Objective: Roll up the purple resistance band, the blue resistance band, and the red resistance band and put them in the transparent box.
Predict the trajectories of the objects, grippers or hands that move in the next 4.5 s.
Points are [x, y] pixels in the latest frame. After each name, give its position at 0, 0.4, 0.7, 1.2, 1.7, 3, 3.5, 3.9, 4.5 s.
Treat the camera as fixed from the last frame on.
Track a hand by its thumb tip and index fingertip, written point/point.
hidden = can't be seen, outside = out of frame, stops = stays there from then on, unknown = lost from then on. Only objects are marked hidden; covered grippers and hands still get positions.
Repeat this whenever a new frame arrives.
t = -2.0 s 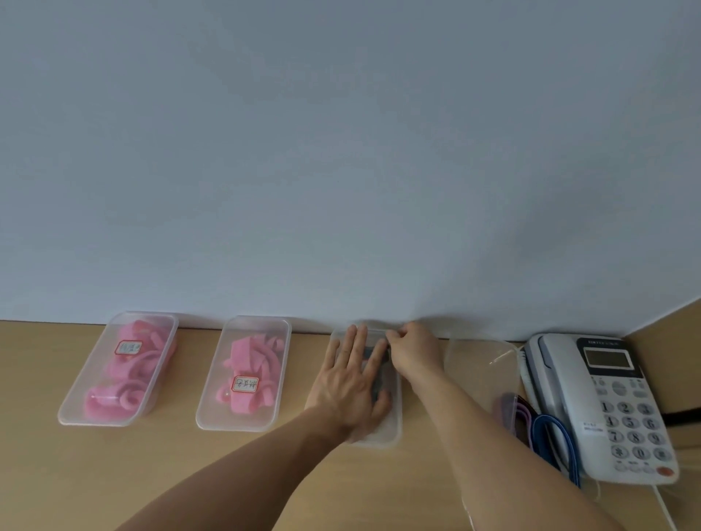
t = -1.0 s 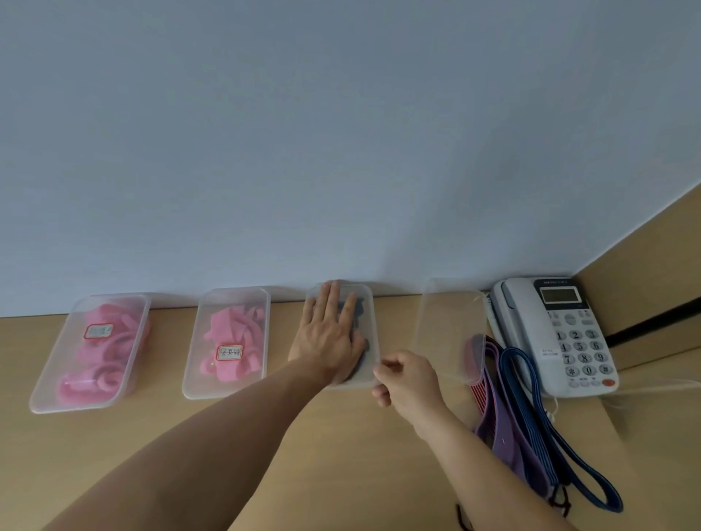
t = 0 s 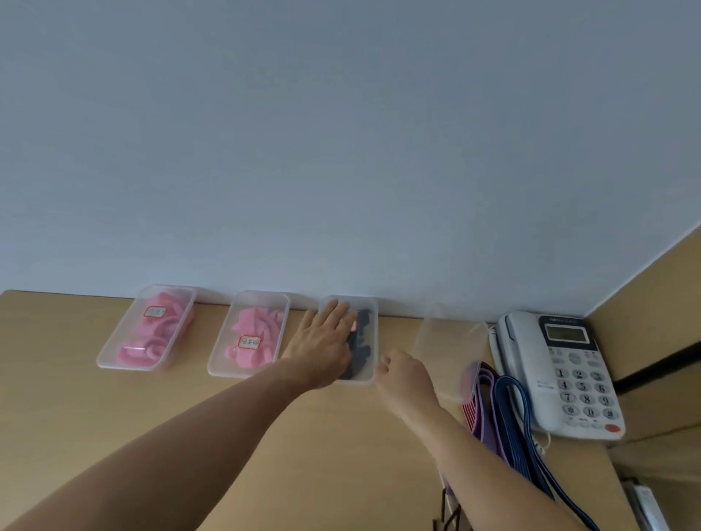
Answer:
purple resistance band: [485, 422] [485, 422] [485, 422] [485, 422] [472, 458] [506, 486] [512, 469] [530, 461] [555, 382]
left hand: [347, 339]/[351, 309] [387, 385]/[406, 365] [435, 437]/[446, 424] [455, 465]/[459, 446] [440, 462]/[439, 439] [477, 486]/[487, 437] [452, 415]/[463, 409] [510, 369]/[565, 408] [640, 332]/[605, 338]
right hand: [384, 359]/[385, 373] [453, 407]/[452, 388] [515, 461]/[511, 454] [487, 485]/[506, 474] [485, 484]/[473, 470] [520, 441]/[494, 446] [546, 406]/[522, 408] [600, 371]/[610, 372] [612, 324]/[596, 327]

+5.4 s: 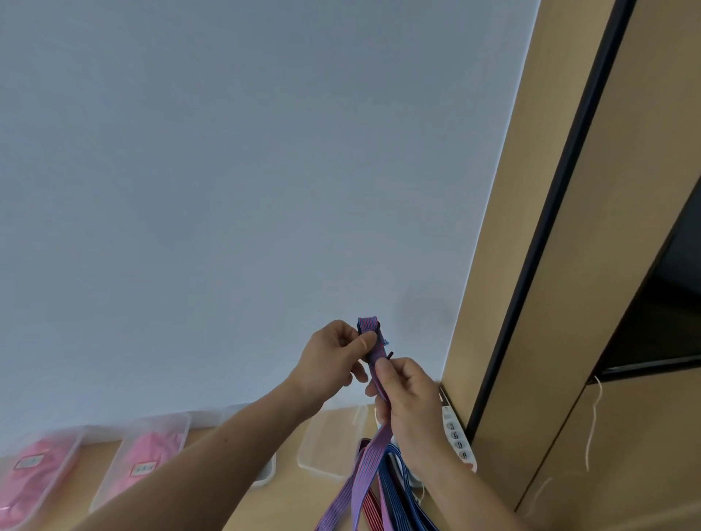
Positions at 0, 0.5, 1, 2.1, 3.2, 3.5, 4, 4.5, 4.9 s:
purple resistance band: [377, 378] [375, 376] [387, 396] [369, 364] [382, 391] [379, 382] [364, 354] [359, 352] [371, 377]
left hand: [374, 336]/[359, 347] [368, 354]/[374, 345] [364, 357]/[378, 347] [362, 347]/[366, 331] [352, 357]/[357, 366] [350, 360]/[367, 353] [365, 347]/[366, 331] [352, 331]/[360, 317] [336, 353]/[360, 329]
right hand: [379, 361]/[376, 378] [376, 366]/[377, 393] [395, 342]/[362, 375] [371, 361]/[371, 395] [373, 342]/[365, 382] [378, 350]/[366, 383] [363, 360]/[364, 383] [366, 348]/[354, 376] [373, 341]/[351, 368]

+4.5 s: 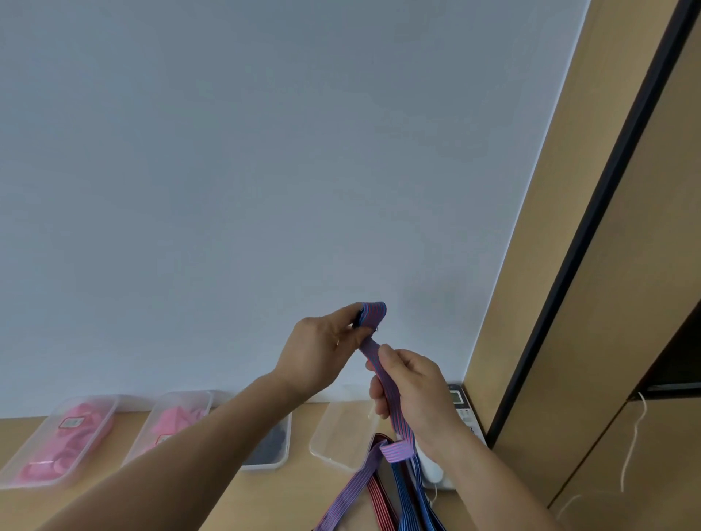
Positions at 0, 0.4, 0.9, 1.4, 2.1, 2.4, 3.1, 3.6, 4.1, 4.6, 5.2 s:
purple resistance band: [373, 348] [385, 375] [379, 345] [386, 359] [389, 351] [383, 335] [383, 362] [380, 345] [374, 334] [386, 360] [383, 339]
left hand: [367, 326]/[376, 311] [351, 347]/[376, 324] [378, 340]/[387, 328] [372, 340]/[387, 322] [374, 326]/[385, 331] [381, 333]/[384, 313] [353, 354]/[381, 322] [374, 330]/[388, 352] [374, 340]/[370, 308] [357, 355]/[382, 326] [379, 333]/[391, 344]
right hand: [381, 345]/[367, 372] [387, 338]/[365, 364] [383, 348]/[372, 371] [396, 336]/[373, 370] [399, 340]/[381, 361] [390, 344]/[380, 370] [394, 332]/[367, 370] [383, 346]/[369, 364] [383, 355]/[376, 381] [402, 334]/[371, 373] [388, 344]/[379, 369]

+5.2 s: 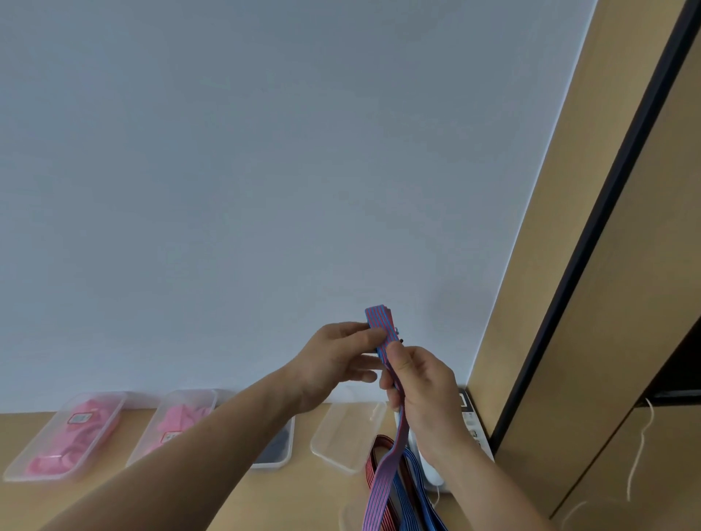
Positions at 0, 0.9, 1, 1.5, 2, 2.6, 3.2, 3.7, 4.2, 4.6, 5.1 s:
purple resistance band: [386, 339] [383, 340] [383, 346] [386, 339] [377, 329] [392, 360] [382, 343] [382, 346] [391, 363] [386, 345] [379, 321]
left hand: [382, 333]/[394, 345] [374, 338]/[382, 311] [369, 343]/[381, 315] [368, 330]/[378, 336] [386, 348]/[378, 316] [366, 366]/[391, 330] [382, 339]/[393, 359] [378, 356]/[382, 315] [368, 359]/[388, 319] [386, 339]/[392, 357] [381, 323]/[384, 323]
right hand: [391, 344]/[381, 369] [397, 327]/[371, 364] [398, 324]/[367, 363] [393, 333]/[380, 360] [387, 353]/[381, 384] [410, 340]/[380, 382] [393, 352]/[379, 383] [395, 349]/[378, 385] [404, 346]/[375, 377] [390, 351]/[377, 365] [385, 355]/[372, 358]

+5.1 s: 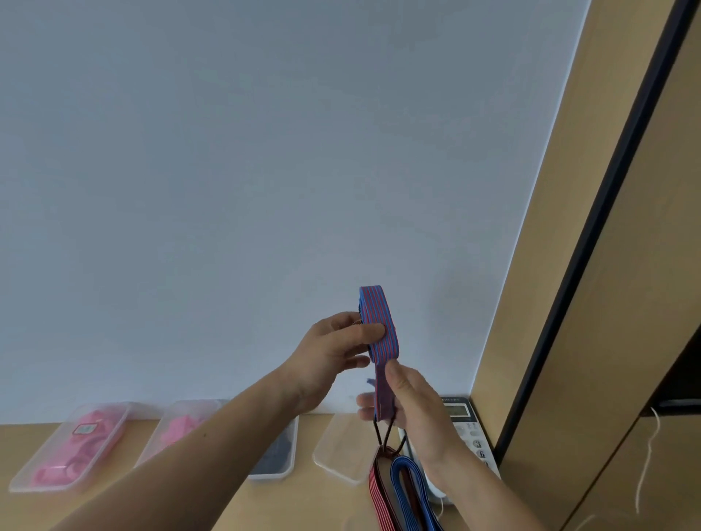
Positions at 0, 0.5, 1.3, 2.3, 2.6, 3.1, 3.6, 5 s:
purple resistance band: [379, 331] [387, 343] [374, 366] [351, 419] [357, 429] [339, 423] [339, 432] [339, 433]
blue resistance band: [413, 500] [413, 500] [413, 500] [413, 500] [413, 500] [413, 500] [413, 500] outside
open transparent box: [346, 445] [346, 445] [346, 445] [346, 445] [346, 446] [350, 431] [350, 431] [353, 438]
left hand: [381, 333]/[385, 333] [385, 359]/[383, 324] [363, 353]/[363, 350] [316, 416]/[317, 420] [328, 429]/[327, 432] [328, 429]/[325, 434] [321, 430]/[326, 433] [372, 464]/[379, 463]
right hand: [385, 364]/[374, 368] [395, 356]/[370, 387] [375, 368]/[367, 374] [357, 414]/[359, 428] [362, 426]/[368, 430] [336, 422]/[344, 426] [343, 429]/[337, 424] [400, 494]/[413, 495]

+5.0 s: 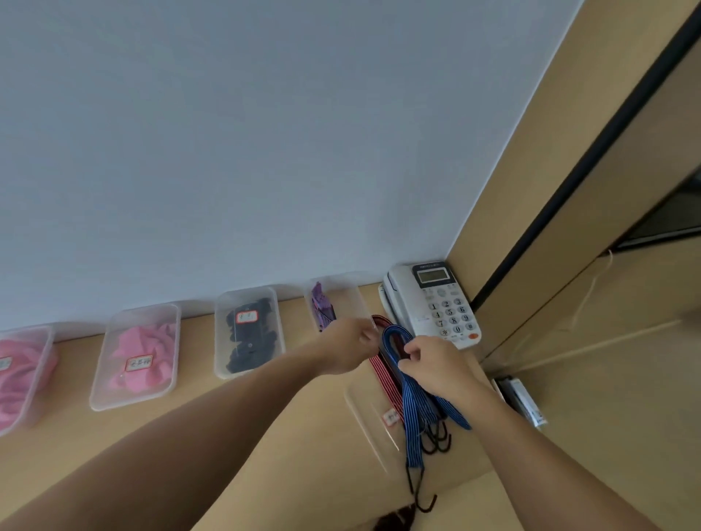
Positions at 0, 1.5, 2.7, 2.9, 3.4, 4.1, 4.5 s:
blue resistance band: [416, 392] [458, 329] [450, 284] [444, 271] [451, 284] [448, 273] [445, 271]
left hand: [376, 342]/[380, 338] [443, 264]/[437, 265] [441, 212]/[451, 221] [434, 214]/[449, 210] [425, 243]/[439, 239] [445, 219]/[449, 224] [438, 219]/[448, 205]
right hand: [402, 360]/[412, 357] [440, 257]/[433, 262] [455, 241]/[436, 266] [453, 232]/[434, 257] [462, 218]/[426, 265] [447, 232]/[435, 258] [447, 237]/[432, 272]

